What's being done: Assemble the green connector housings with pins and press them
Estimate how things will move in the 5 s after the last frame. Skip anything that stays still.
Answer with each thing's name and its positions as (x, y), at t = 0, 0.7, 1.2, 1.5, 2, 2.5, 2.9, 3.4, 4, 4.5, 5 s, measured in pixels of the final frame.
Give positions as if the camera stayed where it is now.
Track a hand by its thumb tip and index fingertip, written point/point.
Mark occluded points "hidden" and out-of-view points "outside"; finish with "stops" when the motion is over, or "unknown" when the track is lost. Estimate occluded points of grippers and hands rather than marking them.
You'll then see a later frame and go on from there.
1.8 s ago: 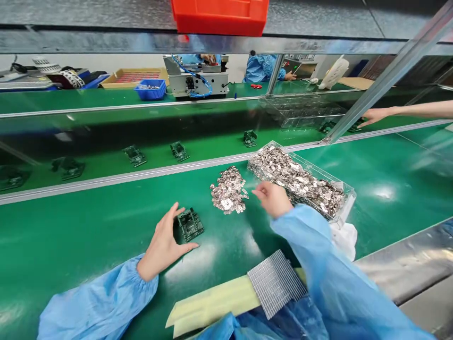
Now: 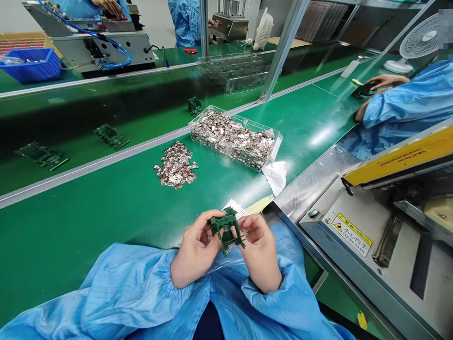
green connector housing: (228, 231) (242, 208) (244, 205) (241, 205) (245, 212) (249, 219) outside outside outside stops
green connector housing: hidden hidden hidden outside outside outside outside outside (304, 243) (301, 214) (174, 113)
left hand: (228, 231)/(226, 216) (246, 213)/(235, 200) (247, 209)/(236, 194) (243, 209)/(236, 195) (242, 216)/(242, 202) (244, 222)/(245, 206) (425, 328)/(439, 266) outside (316, 261)/(331, 240) (290, 220)/(311, 199) (179, 113)/(167, 106)
right hand: (233, 226)/(244, 228) (247, 234)/(241, 239) (239, 234)/(238, 247) (246, 238)/(245, 241) (250, 215)/(249, 216) (256, 226)/(261, 214) outside outside unknown

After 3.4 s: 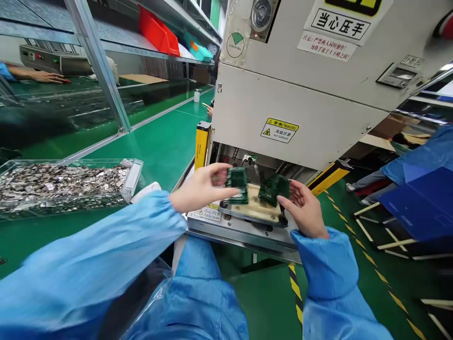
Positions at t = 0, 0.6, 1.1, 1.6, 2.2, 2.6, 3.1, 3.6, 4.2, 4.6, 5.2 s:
green connector housing: (274, 190) (251, 168) stops
green connector housing: (237, 185) (188, 238) (156, 222) outside outside stops
green connector housing: hidden hidden hidden hidden hidden hidden (7, 296) (43, 295) (43, 293) (45, 294) (139, 286)
left hand: (237, 196)/(232, 172) (180, 252)/(192, 224) (120, 242)/(137, 210) outside outside outside (52, 309)/(39, 277) (70, 298)/(69, 280) (68, 296)/(67, 283) (73, 297)/(71, 284) (147, 287)/(158, 254)

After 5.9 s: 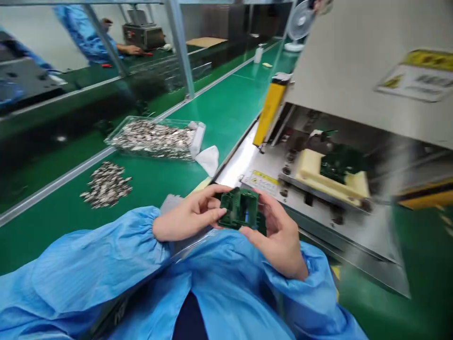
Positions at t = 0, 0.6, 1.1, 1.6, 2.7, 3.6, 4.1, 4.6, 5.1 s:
green connector housing: (343, 163) (343, 163) (343, 163) (343, 163) (342, 165) (244, 199) (191, 161) (86, 138) (95, 136)
green connector housing: (241, 209) (170, 190) (170, 192) (168, 196) (450, 216) (337, 174) hidden hidden hidden
left hand: (230, 215)/(234, 193) (166, 195)/(164, 186) (165, 197)/(166, 187) (164, 201)/(167, 190) (344, 188)/(340, 146) (235, 208)/(248, 188) (165, 176)/(173, 142) (83, 139)/(53, 130) (50, 178)/outside
right hand: (239, 228)/(252, 191) (182, 208)/(186, 219) (187, 224)/(194, 233) (178, 199)/(174, 201) (442, 227)/outside unknown

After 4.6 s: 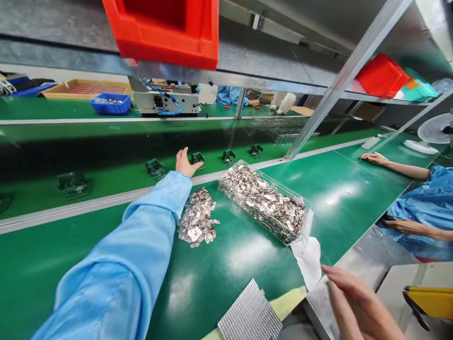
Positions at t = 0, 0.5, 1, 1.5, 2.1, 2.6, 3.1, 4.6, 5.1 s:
green connector housing: (197, 159) (207, 160) stops
green connector housing: (156, 169) (156, 169) (178, 195) outside outside outside outside (283, 314) (290, 331)
small metal contact plate: hidden hidden (234, 230) outside hidden hidden hidden hidden hidden
left hand: (201, 164)/(189, 149) (163, 180)/(142, 160) (188, 209)/(175, 191) outside/(269, 304) outside/(270, 319) outside/(265, 321) outside/(262, 319) (280, 316)/(274, 288) (279, 329)/(280, 299)
right hand: (327, 289)/(323, 278) (217, 220)/(215, 220) (232, 232)/(239, 237) outside outside outside outside outside (287, 330)/(285, 334)

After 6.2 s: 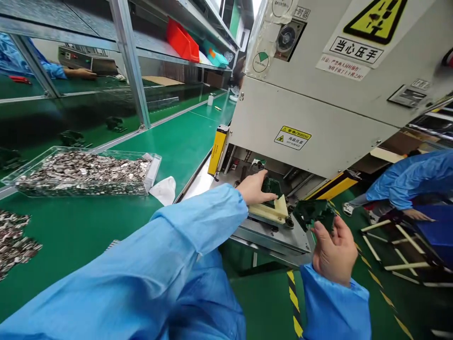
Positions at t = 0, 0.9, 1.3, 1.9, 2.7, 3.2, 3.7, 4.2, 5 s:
green connector housing: (270, 186) (204, 222) (198, 222) outside outside stops
green connector housing: (314, 214) (261, 191) stops
green connector housing: hidden hidden outside outside outside outside (101, 255) (104, 260) (105, 269)
small metal contact plate: hidden hidden hidden hidden hidden (57, 238) (118, 255) hidden hidden
left hand: (278, 199)/(270, 171) (199, 235)/(209, 213) (195, 230)/(205, 209) outside outside outside (113, 266)/(102, 241) (106, 269)/(105, 246) (107, 268)/(110, 254)

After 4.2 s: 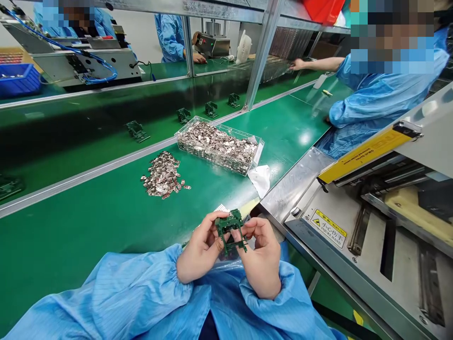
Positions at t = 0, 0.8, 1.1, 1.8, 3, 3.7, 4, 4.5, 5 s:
green connector housing: (449, 256) (449, 256) (449, 256) (449, 256) (449, 256) (449, 256) (449, 256) (449, 256) outside
green connector housing: (231, 230) (229, 238) (234, 243) (230, 212) (226, 210) (230, 214) (230, 217) (254, 244) outside
left hand: (228, 237)/(228, 217) (229, 236)/(229, 224) (237, 245)/(234, 230) (230, 216)/(229, 203) (226, 212)/(225, 200) (226, 220)/(226, 205) (224, 224)/(226, 208) (241, 244)/(251, 225) outside
right hand: (236, 230)/(244, 227) (234, 238)/(243, 235) (237, 244)/(249, 243) (236, 229)/(231, 243) (223, 249)/(225, 258) (230, 218)/(229, 220) (231, 219)/(233, 226) (251, 266)/(268, 221) outside

